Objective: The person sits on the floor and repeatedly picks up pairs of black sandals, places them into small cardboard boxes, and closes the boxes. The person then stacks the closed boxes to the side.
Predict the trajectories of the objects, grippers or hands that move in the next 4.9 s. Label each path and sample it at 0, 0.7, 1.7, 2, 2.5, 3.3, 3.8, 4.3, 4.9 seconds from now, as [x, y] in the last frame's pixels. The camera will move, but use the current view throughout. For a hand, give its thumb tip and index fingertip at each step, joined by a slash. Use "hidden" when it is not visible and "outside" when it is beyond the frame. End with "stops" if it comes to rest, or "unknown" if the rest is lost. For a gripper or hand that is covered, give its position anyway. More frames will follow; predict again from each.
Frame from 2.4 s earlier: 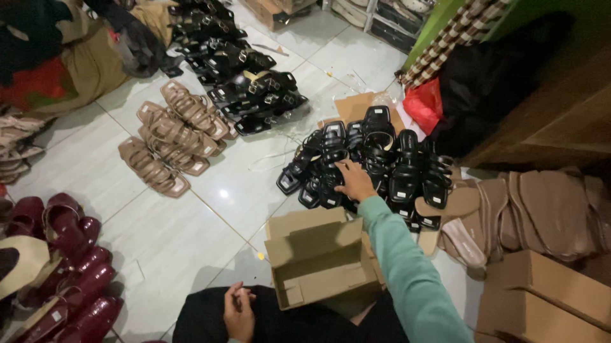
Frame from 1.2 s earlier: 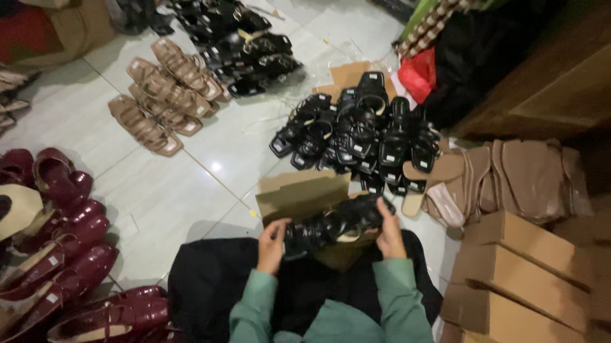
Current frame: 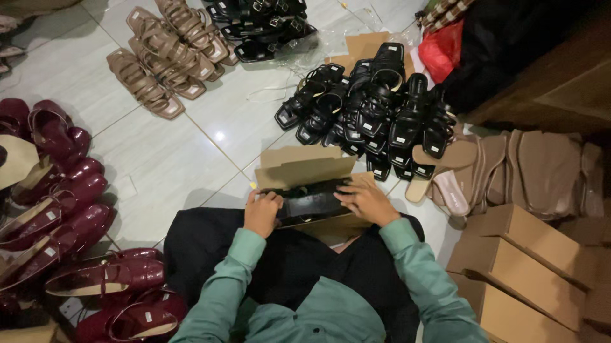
small cardboard shoe box: [310, 198] [319, 193] [320, 193] [320, 188] [319, 193] [311, 200] [321, 195] [328, 196] [344, 198]
left hand: [275, 220]/[279, 209] [272, 214]/[269, 192] [290, 212]/[275, 176] [290, 202]/[277, 175] [291, 205]/[278, 173] [288, 204]/[272, 177] [300, 213]/[304, 201] [297, 218]/[309, 207] [299, 213]/[308, 208]
right hand: [344, 206]/[335, 194] [362, 210]/[363, 187] [341, 207]/[353, 176] [340, 198]/[342, 180] [340, 198]/[358, 182] [304, 174]/[300, 155] [346, 217]/[321, 202] [351, 218]/[334, 208] [332, 220]/[324, 199]

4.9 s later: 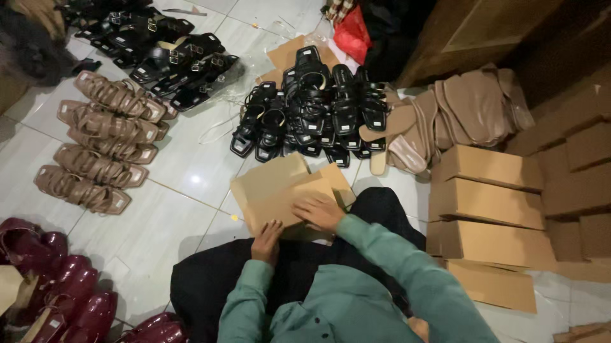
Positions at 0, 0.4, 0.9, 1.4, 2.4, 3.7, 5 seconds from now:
small cardboard shoe box: [304, 205] [356, 209] [504, 315] [496, 287] hidden hidden hidden
small cardboard shoe box: hidden [276, 197] [276, 197] [280, 192] [287, 207] [299, 204] [291, 207]
left hand: [275, 233]/[281, 226] [277, 252]/[274, 240] [274, 241]/[294, 232] [270, 232]/[282, 231] [250, 214]/[237, 206] [270, 216]/[260, 205] [238, 142]/[217, 127]
right hand: [309, 227]/[294, 210] [356, 228]/[359, 189] [511, 342]/[504, 296] [448, 292]/[457, 258] [297, 208]/[308, 203] [322, 189]/[317, 186] [325, 211]/[313, 194]

